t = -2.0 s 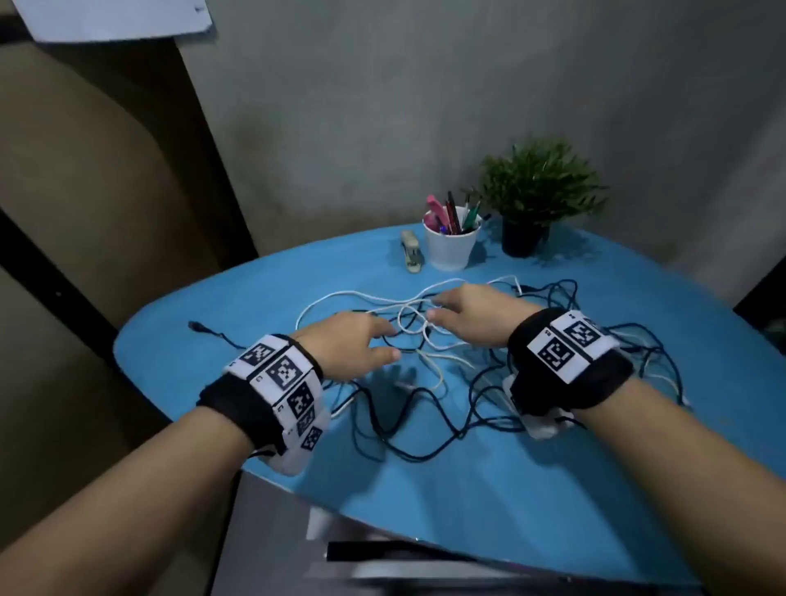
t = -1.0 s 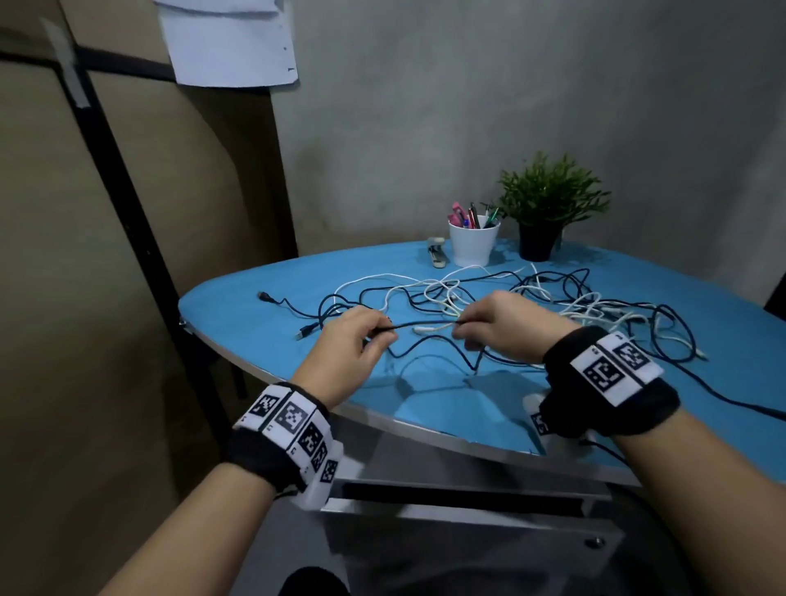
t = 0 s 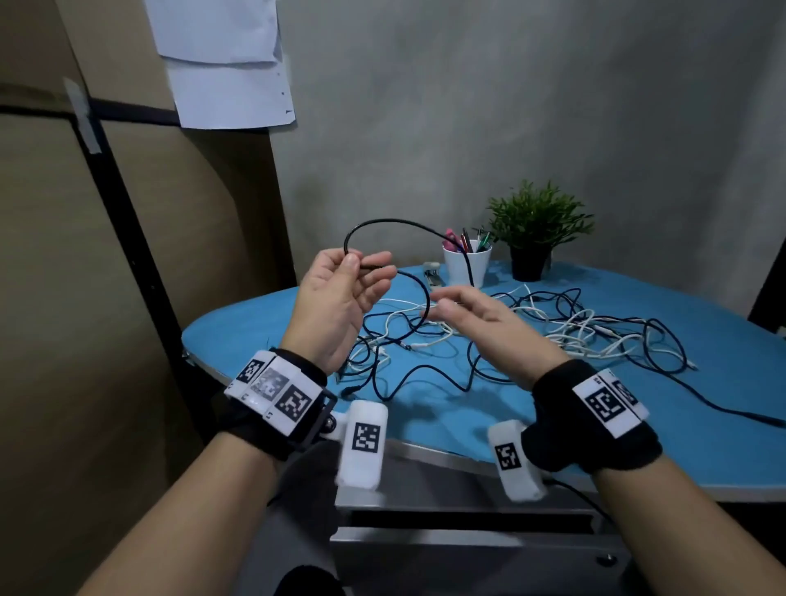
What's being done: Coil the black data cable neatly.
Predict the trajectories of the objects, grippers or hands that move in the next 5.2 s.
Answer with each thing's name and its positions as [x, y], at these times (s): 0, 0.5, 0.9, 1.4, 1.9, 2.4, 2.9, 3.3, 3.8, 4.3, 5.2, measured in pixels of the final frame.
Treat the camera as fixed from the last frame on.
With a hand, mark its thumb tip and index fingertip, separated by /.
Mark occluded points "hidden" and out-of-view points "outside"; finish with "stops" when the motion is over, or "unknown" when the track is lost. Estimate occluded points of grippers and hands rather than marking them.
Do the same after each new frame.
black data cable: [411, 225] [386, 288] [431, 288] [413, 317] [457, 368] [428, 304] [462, 314] [452, 294] [475, 289] [476, 302] [539, 296]
left hand: [352, 253]/[360, 252] [284, 254]/[272, 245] [370, 335]/[365, 346] [368, 305]/[385, 310] [447, 396]/[444, 398] [393, 259]/[394, 256] [442, 368]/[442, 376] [432, 286]/[432, 288] [442, 338]/[446, 351] [448, 287]/[441, 294] [470, 359]/[480, 365]
right hand: [433, 308]/[425, 301] [428, 323]/[428, 335] [462, 292]/[459, 303] [444, 328]/[436, 346] [479, 309]/[470, 316] [451, 319]/[440, 344] [491, 245]/[476, 253] [467, 279]/[463, 303] [512, 245]/[497, 268] [482, 286]/[485, 306] [574, 220]/[556, 235]

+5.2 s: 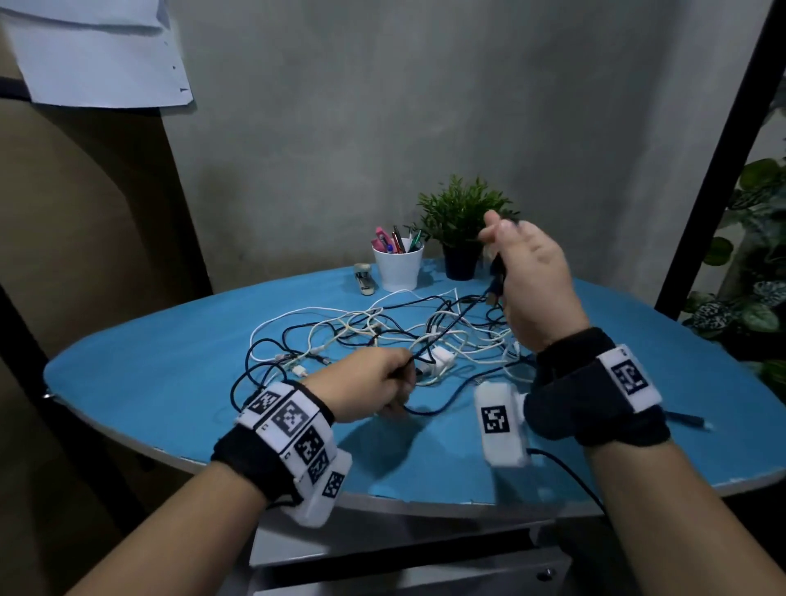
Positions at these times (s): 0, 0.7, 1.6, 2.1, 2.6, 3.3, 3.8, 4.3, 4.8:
black data cable: [467, 310] [425, 301] [419, 306] [431, 278] [441, 305] [432, 295] [404, 357] [409, 359] [446, 317]
left hand: [397, 382]/[407, 390] [365, 303]/[375, 287] [384, 314]/[391, 309] [364, 343]/[376, 355] [361, 290]/[370, 301] [276, 288]/[271, 279] [323, 317]/[316, 290] [351, 354]/[363, 365] [383, 408]/[383, 419]
right hand: [500, 223]/[481, 240] [434, 274]/[439, 315] [407, 310]/[431, 331] [459, 246]/[454, 280] [464, 280]/[450, 307] [470, 273]/[465, 299] [422, 323]/[408, 356] [431, 328]/[423, 360] [442, 284]/[425, 285]

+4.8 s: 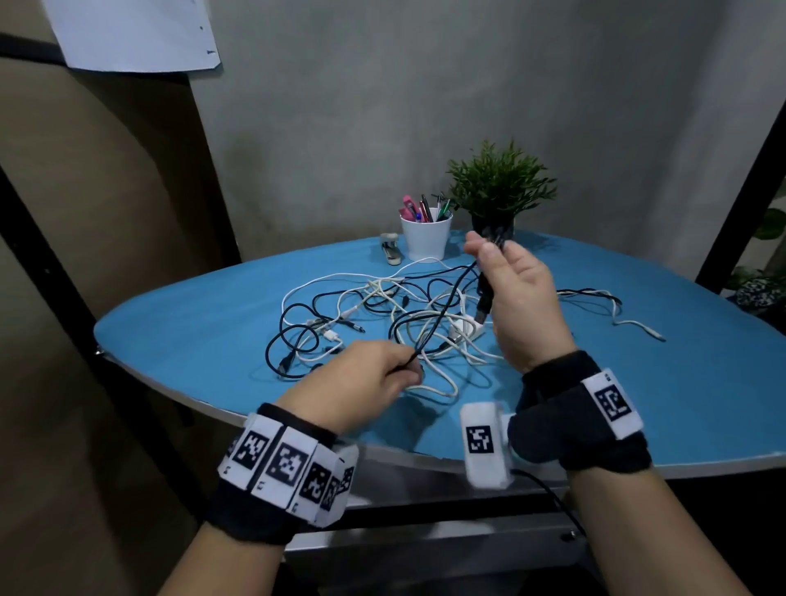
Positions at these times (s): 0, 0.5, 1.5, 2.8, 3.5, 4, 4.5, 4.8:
black data cable: [484, 280] [421, 293] [457, 295] [437, 307] [426, 307] [423, 315] [437, 299] [435, 294]
left hand: [417, 369]/[417, 379] [396, 250]/[393, 271] [431, 321]/[426, 335] [432, 268]/[434, 314] [412, 267]/[410, 316] [389, 268]/[406, 316] [399, 291]/[418, 300] [387, 297]/[398, 294]
right hand: [481, 246]/[464, 247] [421, 296]/[420, 333] [480, 259]/[473, 272] [447, 275]/[441, 283] [439, 296]/[427, 304] [422, 321]/[404, 292] [452, 299]/[444, 283] [453, 294]/[445, 279]

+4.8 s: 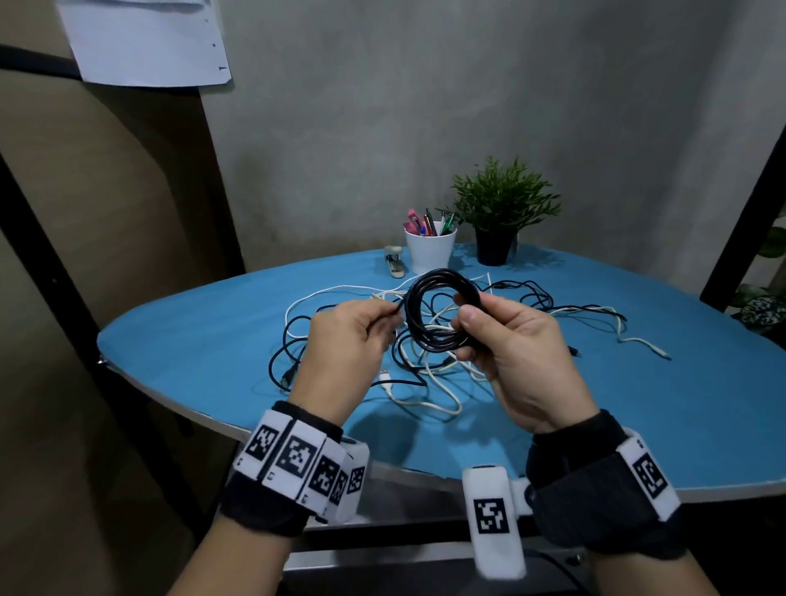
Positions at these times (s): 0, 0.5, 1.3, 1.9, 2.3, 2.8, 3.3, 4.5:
left hand: [393, 312]/[403, 309] [401, 297]/[414, 304] [434, 372]/[418, 348] [425, 336]/[408, 349] [426, 321]/[432, 329] [404, 305]/[410, 319] [396, 286]/[401, 303] [397, 311]/[386, 304]
right hand: [459, 311]/[451, 296] [443, 318]/[431, 304] [456, 315]/[459, 270] [455, 316]/[454, 272] [447, 325]/[437, 292] [446, 323]/[432, 292] [454, 322]/[451, 306] [459, 309]/[455, 305]

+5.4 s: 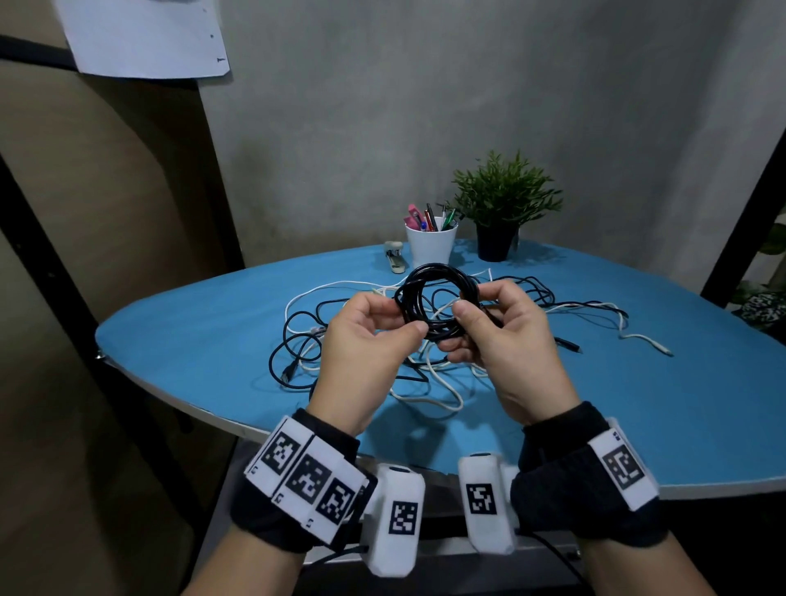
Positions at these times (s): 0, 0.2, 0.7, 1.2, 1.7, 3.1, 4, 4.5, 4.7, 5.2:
black data cable: [437, 301] [436, 305] [422, 308] [432, 310] [428, 314] [438, 304] [457, 301] [440, 301] [438, 301] [427, 299]
left hand: [427, 324]/[405, 311] [420, 329]/[408, 312] [404, 306]/[400, 301] [404, 304]/[397, 296] [409, 303]/[418, 305] [425, 327]/[436, 316] [422, 349]/[422, 344] [415, 325]/[403, 322] [416, 322]/[407, 318] [409, 310]/[413, 318]
right hand: [455, 302]/[465, 300] [454, 306]/[461, 304] [435, 322]/[443, 318] [441, 322]/[452, 320] [444, 322]/[444, 318] [448, 309]/[435, 301] [467, 294]/[467, 271] [450, 302]/[452, 280] [449, 304]/[450, 286] [435, 309]/[440, 294]

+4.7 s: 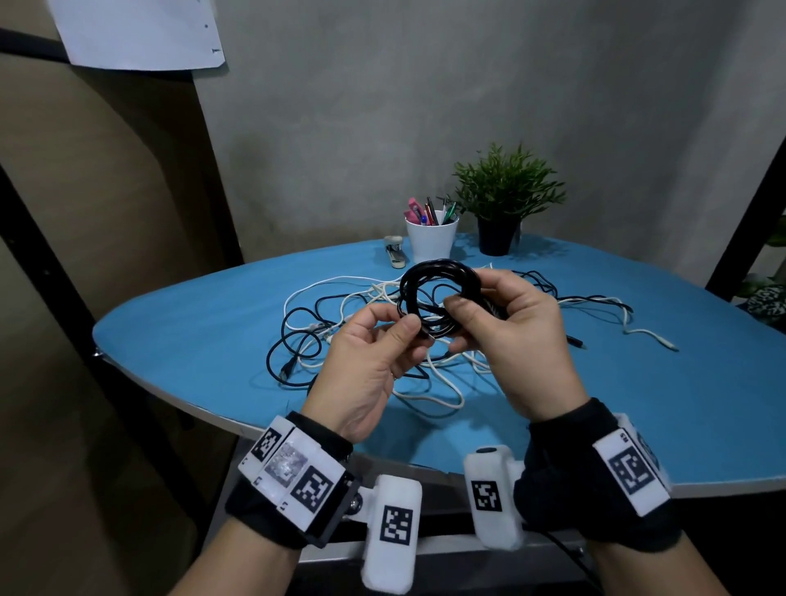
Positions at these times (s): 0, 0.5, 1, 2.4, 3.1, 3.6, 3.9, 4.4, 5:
black data cable: [438, 297] [427, 295] [426, 300] [423, 285] [448, 287] [423, 286] [430, 288] [399, 305] [406, 327]
left hand: [416, 319]/[407, 315] [408, 306]/[413, 315] [415, 317]/[411, 315] [405, 293]/[405, 333] [416, 321]/[426, 318] [374, 289]/[432, 287] [425, 308]/[432, 301] [371, 278]/[387, 310] [381, 291]/[387, 317]
right hand: [449, 300]/[451, 282] [435, 305]/[440, 289] [434, 298]/[437, 288] [438, 292]/[433, 288] [461, 279]/[457, 267] [428, 301]/[421, 278] [438, 298]/[423, 284] [426, 318]/[403, 299] [438, 306]/[434, 296]

